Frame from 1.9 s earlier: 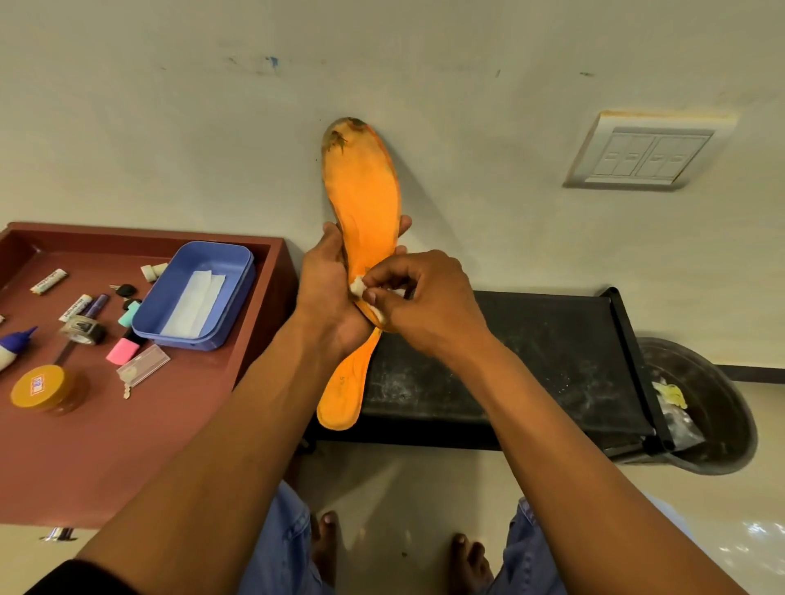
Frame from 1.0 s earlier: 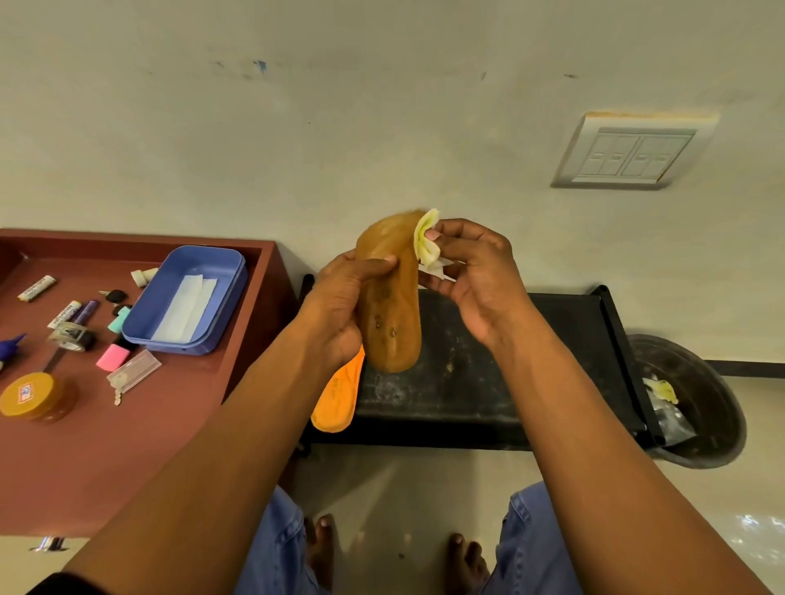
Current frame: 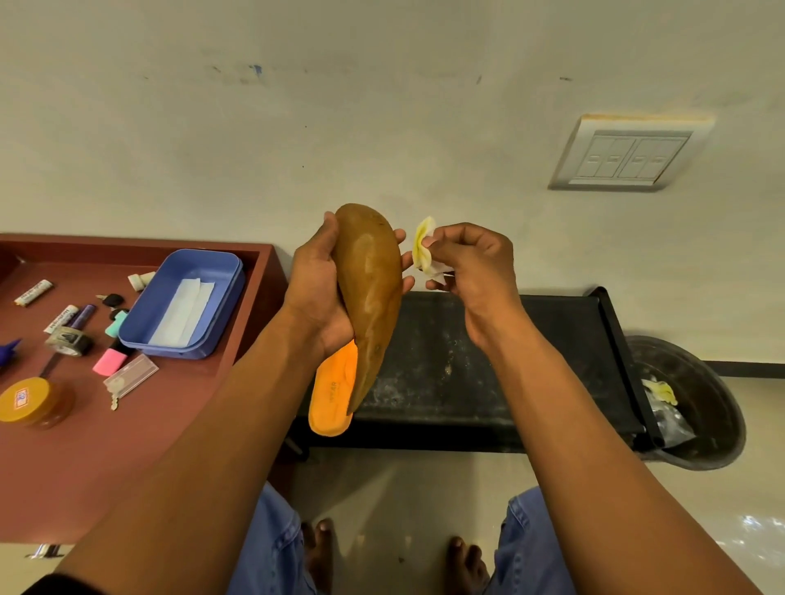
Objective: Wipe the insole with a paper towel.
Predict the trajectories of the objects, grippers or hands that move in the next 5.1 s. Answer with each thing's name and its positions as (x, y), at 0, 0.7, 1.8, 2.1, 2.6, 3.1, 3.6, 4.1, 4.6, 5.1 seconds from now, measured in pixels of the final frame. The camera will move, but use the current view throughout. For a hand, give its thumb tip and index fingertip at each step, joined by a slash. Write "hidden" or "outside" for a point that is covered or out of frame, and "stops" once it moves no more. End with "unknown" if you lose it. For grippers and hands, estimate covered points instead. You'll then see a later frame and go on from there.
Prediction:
orange insole with brown underside: (372, 294) (374, 314) (361, 305) (388, 319) (366, 318) (396, 322) (355, 300) (345, 296) (349, 296) (366, 277)
crumpled white paper towel: (426, 249) (364, 277) (352, 297) (399, 260) (354, 290) (413, 244) (345, 301) (353, 301) (366, 298) (376, 282)
left hand: (331, 215)/(382, 228) (330, 225)/(403, 237) (313, 226)/(356, 211) (365, 234)/(421, 244) (322, 224)/(390, 225) (387, 238)/(429, 246) (298, 227)/(346, 207) (276, 236)/(328, 211) (272, 224)/(338, 219) (319, 230)/(398, 252)
right hand: (427, 244)/(426, 243) (362, 269)/(365, 261) (351, 287)/(354, 282) (402, 247)/(402, 251) (354, 280)/(353, 273) (422, 230)/(421, 228) (346, 292)/(347, 283) (354, 293)/(354, 285) (360, 288)/(362, 282) (372, 272)/(374, 267)

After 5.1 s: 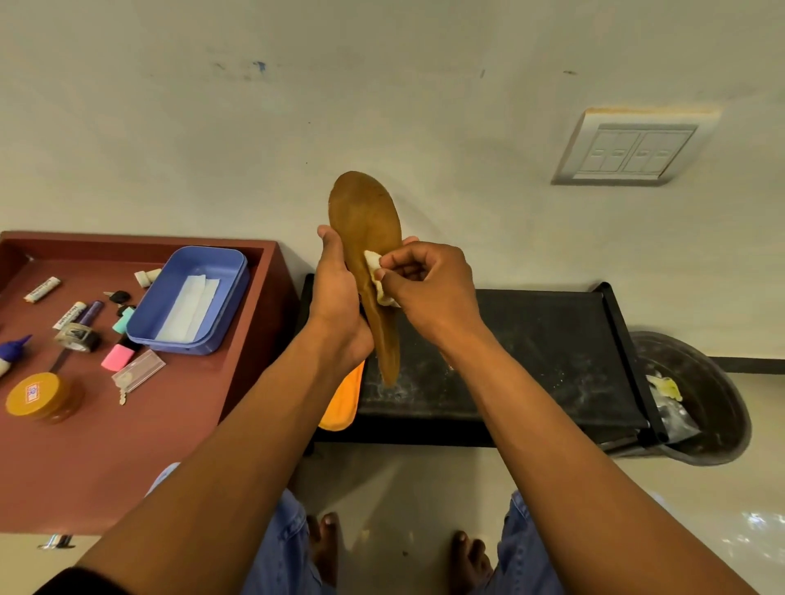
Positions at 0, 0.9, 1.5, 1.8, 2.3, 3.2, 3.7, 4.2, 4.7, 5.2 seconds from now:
orange insole with brown underside: (369, 272) (367, 270) (386, 290) (362, 270) (387, 295) (346, 234) (334, 240) (338, 243) (376, 241) (354, 246)
crumpled white paper towel: (379, 277) (369, 305) (389, 268) (365, 310) (382, 273) (371, 277) (361, 310) (367, 318) (377, 270) (369, 322)
left hand: (323, 226)/(401, 248) (319, 230)/(403, 253) (345, 232)/(409, 256) (315, 227)/(398, 250) (348, 236)/(413, 258) (299, 224)/(380, 219) (283, 227)/(375, 222) (287, 229)/(369, 221) (338, 235)/(410, 255) (310, 225)/(392, 241)
right hand: (376, 268)/(377, 263) (367, 297)/(365, 288) (395, 257)/(394, 253) (360, 298)/(357, 288) (383, 261)/(383, 257) (370, 267)/(371, 258) (361, 299)/(363, 292) (365, 309)/(364, 302) (380, 261)/(382, 256) (366, 309)/(365, 303)

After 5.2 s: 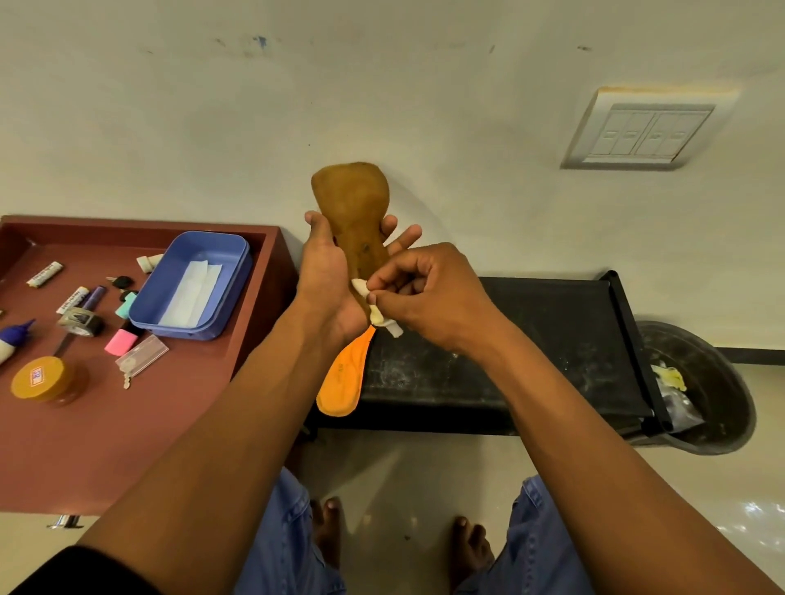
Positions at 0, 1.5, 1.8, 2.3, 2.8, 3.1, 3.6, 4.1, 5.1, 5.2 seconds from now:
orange insole with brown underside: (358, 229) (366, 231) (378, 238) (358, 233) (401, 244) (364, 233) (388, 251) (407, 330) (423, 340) (423, 340)
crumpled white paper towel: (373, 307) (379, 313) (385, 281) (378, 306) (396, 254) (374, 305) (441, 269) (444, 292) (455, 274) (461, 268)
left hand: (314, 207)/(397, 225) (321, 209)/(402, 226) (336, 214)/(415, 232) (310, 211)/(395, 219) (364, 222)/(433, 243) (328, 209)/(402, 229) (386, 242)/(403, 259) (394, 318)/(376, 303) (454, 279)/(442, 266) (452, 276)/(445, 263)
right hand: (370, 294)/(369, 288) (375, 301)/(374, 297) (386, 268)/(385, 263) (376, 298)/(375, 291) (399, 240)/(400, 234) (372, 296)/(369, 290) (442, 261)/(440, 255) (442, 283)/(443, 281) (459, 277)/(472, 255) (466, 272)/(481, 251)

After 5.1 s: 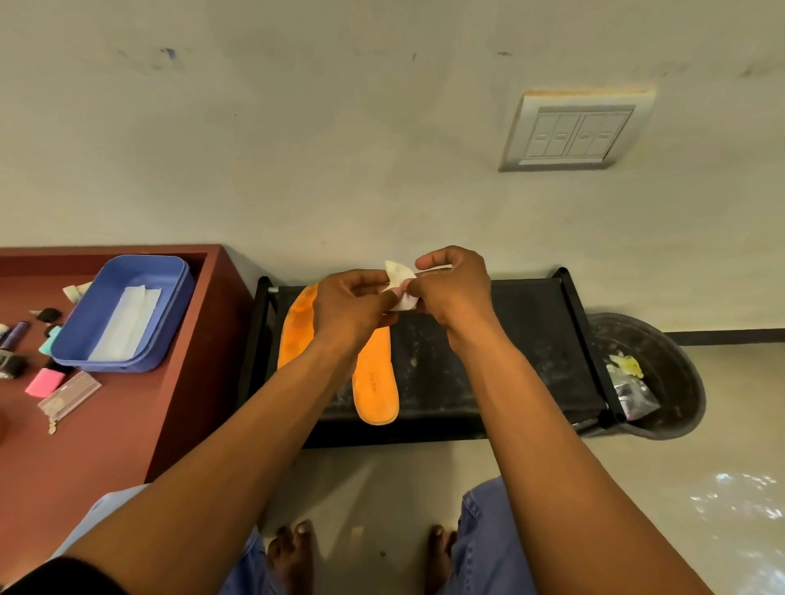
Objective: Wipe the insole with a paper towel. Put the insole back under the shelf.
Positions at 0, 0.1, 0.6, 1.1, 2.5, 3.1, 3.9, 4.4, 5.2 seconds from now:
orange insole with brown underside: (373, 363) (373, 363) (373, 363) (373, 363) (362, 343) (357, 338) (385, 334) (397, 472) (400, 485)
orange insole: (296, 334) (296, 334) (296, 334) (296, 334) (307, 358) (309, 358) (324, 362) (343, 499) (347, 507)
crumpled white paper towel: (401, 283) (406, 278) (476, 318) (628, 356) hidden hidden hidden hidden hidden
left hand: (399, 290)/(388, 277) (397, 286)/(390, 273) (457, 326)/(458, 298) (484, 405)/(496, 356) (327, 363)/(288, 328) (338, 358)/(286, 316) (348, 349)/(303, 320) (377, 463)/(328, 423) (349, 468)/(332, 470)
right hand: (406, 286)/(417, 263) (412, 281)/(425, 259) (489, 324)/(494, 311) (635, 366)/(644, 361) (351, 352)/(381, 330) (342, 351)/(386, 307) (368, 330)/(399, 322) (380, 481)/(415, 435) (389, 476)/(418, 454)

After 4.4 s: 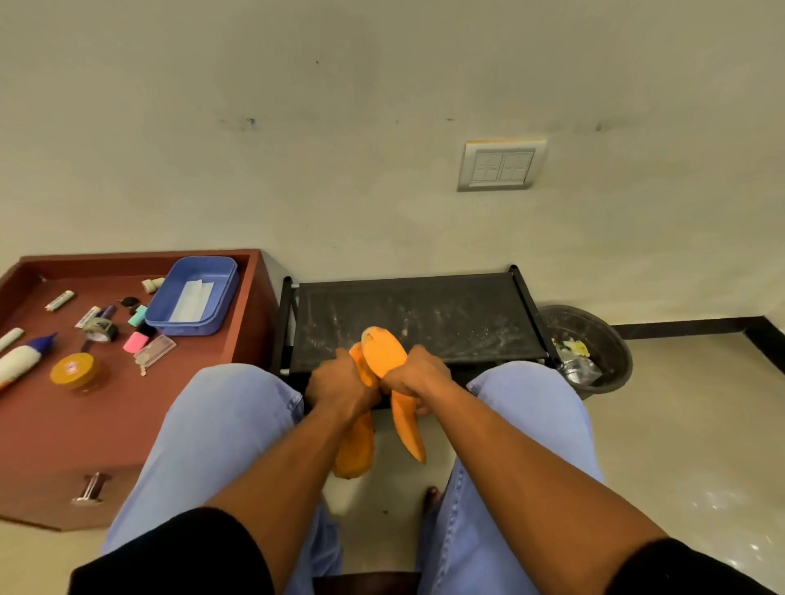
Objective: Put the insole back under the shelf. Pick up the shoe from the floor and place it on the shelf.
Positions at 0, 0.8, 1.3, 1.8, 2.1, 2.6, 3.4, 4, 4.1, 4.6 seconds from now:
orange insole with brown underside: (395, 386) (397, 419) hidden hidden hidden (396, 387) stops
orange insole: (357, 411) (358, 433) hidden hidden hidden (357, 392) stops
left hand: (381, 384)/(344, 363) (359, 402)/(345, 409) (373, 365)/(364, 371) (373, 391)/(365, 385) (379, 403)/(372, 387) (369, 421)/(362, 409) (220, 347)/(224, 344) (36, 594)/outside outside outside
right hand: (383, 388)/(406, 367) (389, 410)/(409, 398) (388, 376)/(411, 368) (388, 386)/(403, 375) (391, 406)/(400, 383) (390, 413)/(397, 406) (236, 347)/(246, 341) (18, 563)/(24, 549) outside/(35, 593) outside

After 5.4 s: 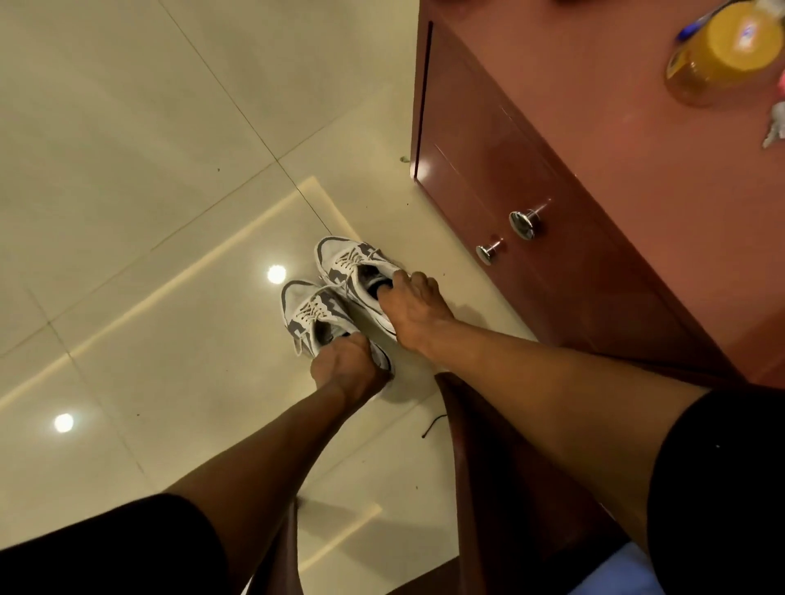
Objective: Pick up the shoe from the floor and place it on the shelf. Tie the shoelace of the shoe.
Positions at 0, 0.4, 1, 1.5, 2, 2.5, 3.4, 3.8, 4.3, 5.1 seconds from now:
white and gray left sneaker: (329, 331) (330, 324) (445, 153) hidden outside outside outside outside outside outside
white and gray right sneaker: (365, 282) (373, 279) (703, 132) hidden hidden outside outside outside outside outside
left hand: (384, 365)/(365, 354) (351, 339)/(336, 313) unknown
right hand: (407, 317)/(391, 295) (400, 295)/(381, 267) unknown

